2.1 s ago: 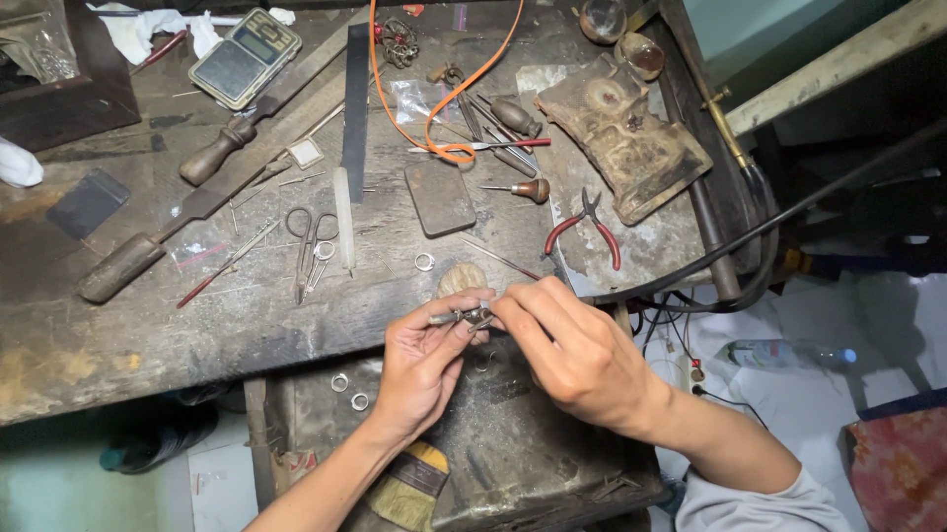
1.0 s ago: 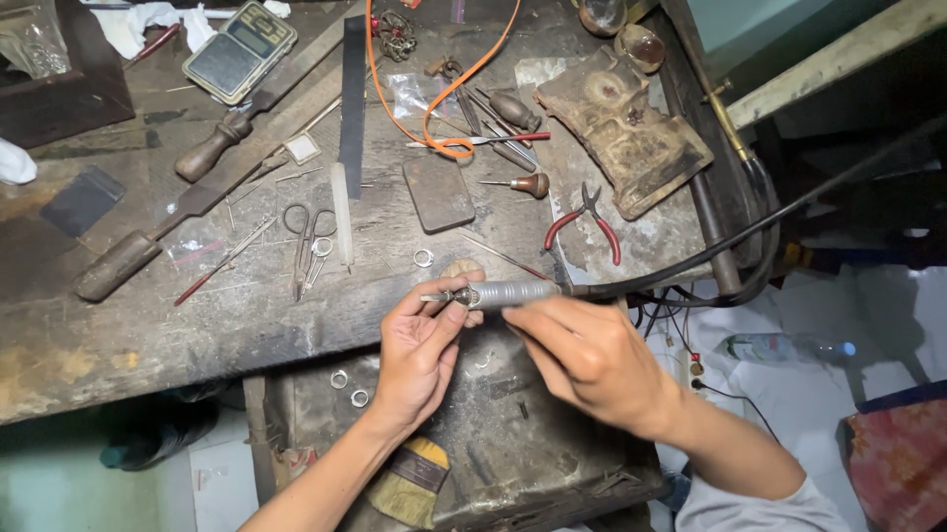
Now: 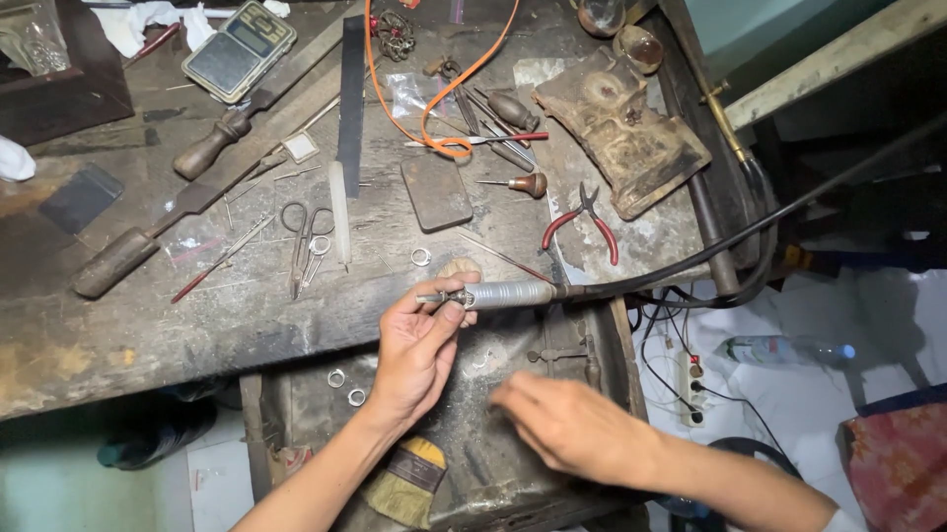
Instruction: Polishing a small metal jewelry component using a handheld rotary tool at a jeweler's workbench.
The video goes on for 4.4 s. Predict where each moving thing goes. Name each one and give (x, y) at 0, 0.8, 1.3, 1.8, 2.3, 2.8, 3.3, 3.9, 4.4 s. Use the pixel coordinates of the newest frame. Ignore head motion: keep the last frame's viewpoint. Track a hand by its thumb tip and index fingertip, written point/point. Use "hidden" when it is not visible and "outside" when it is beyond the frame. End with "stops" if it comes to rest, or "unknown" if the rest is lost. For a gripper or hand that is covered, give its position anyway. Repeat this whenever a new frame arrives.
gray rotary tool handpiece: (496, 296) (474, 298) (458, 303) (471, 304) (454, 304) (459, 323) (459, 335) (484, 323) (501, 321)
small metal chuck key: hidden (472, 325) hidden hidden hidden hidden (468, 368) (482, 330) (469, 340)
left hand: (463, 310)/(460, 287) (464, 312)/(463, 289) (465, 318)/(460, 288) (468, 310)/(469, 289) (468, 311)/(471, 289) (470, 336)/(468, 310) (472, 346)/(471, 321) (479, 340)/(472, 314) (476, 337)/(477, 318)
right hand: (514, 412)/(494, 399) (500, 315)/(479, 289) (471, 323)/(454, 281) (508, 303)/(492, 309) (500, 308)/(470, 292) (513, 342)/(477, 310) (501, 364)/(471, 323) (510, 333)/(495, 314) (485, 355)/(486, 333)

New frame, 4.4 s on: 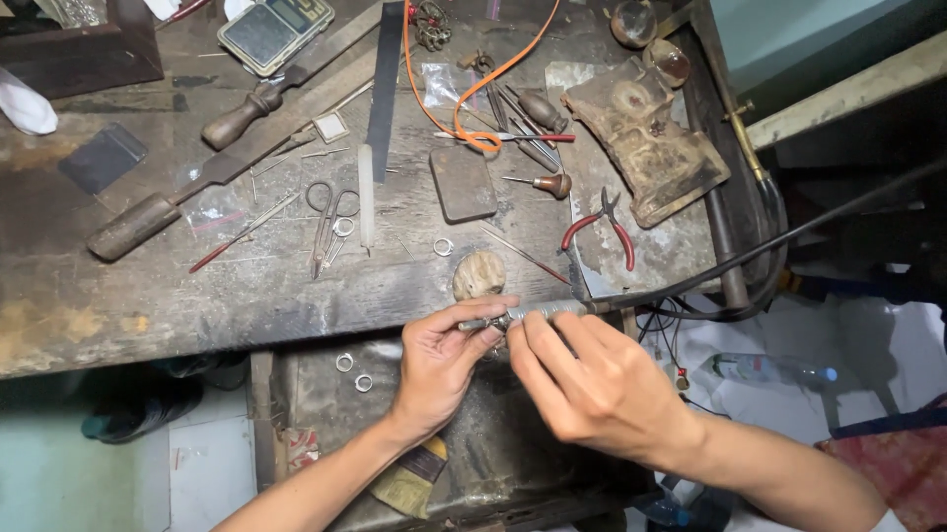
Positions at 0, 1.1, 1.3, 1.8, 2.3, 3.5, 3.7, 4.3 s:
gray rotary tool handpiece: (527, 315) (535, 320) (535, 323) (527, 327) (523, 325) (530, 282) (530, 262) (742, 261)
small metal chuck key: (512, 328) (514, 343) (516, 342) (517, 343) (579, 237) (553, 202) stops
silver ring: (442, 245) (442, 245) (442, 245) (442, 245) (442, 245) (449, 240) (452, 239) (463, 242)
left hand: (501, 329)/(503, 310) (502, 338)/(497, 329) (502, 337)/(500, 330) (502, 338)/(501, 329) (491, 327)/(480, 325) (447, 252)/(451, 233) (452, 244)/(461, 230) (468, 254)/(467, 230)
right hand: (523, 345)/(521, 324) (554, 341)/(536, 352) (528, 340)/(531, 347) (527, 333)/(535, 352) (572, 246)/(580, 227) (526, 292)/(527, 270) (531, 273)/(532, 250) (734, 276)/(758, 239)

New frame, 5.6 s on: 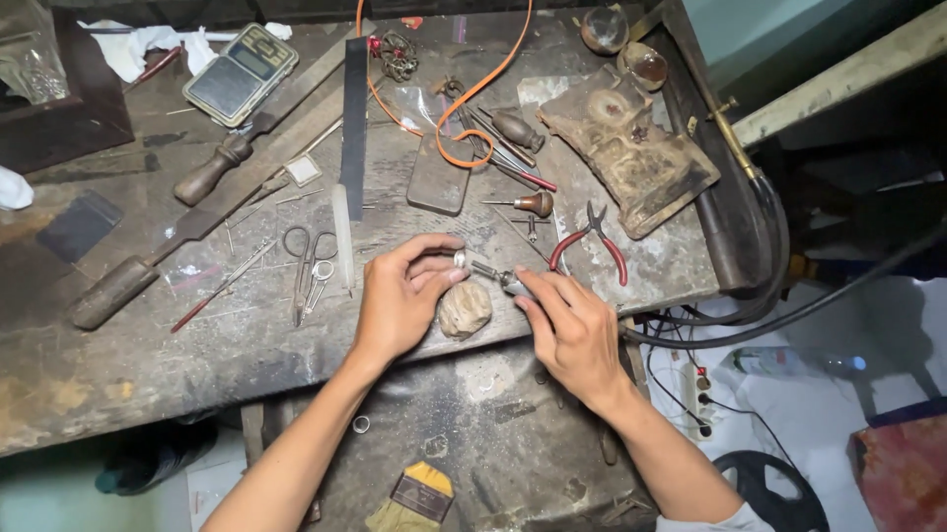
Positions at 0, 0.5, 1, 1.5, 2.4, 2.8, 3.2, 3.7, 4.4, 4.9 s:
left hand: (460, 273)/(462, 242) (467, 273)/(466, 242) (462, 266)/(461, 237) (463, 274)/(464, 246) (446, 257)/(459, 245) (460, 269)/(458, 243) (464, 272)/(463, 250) stops

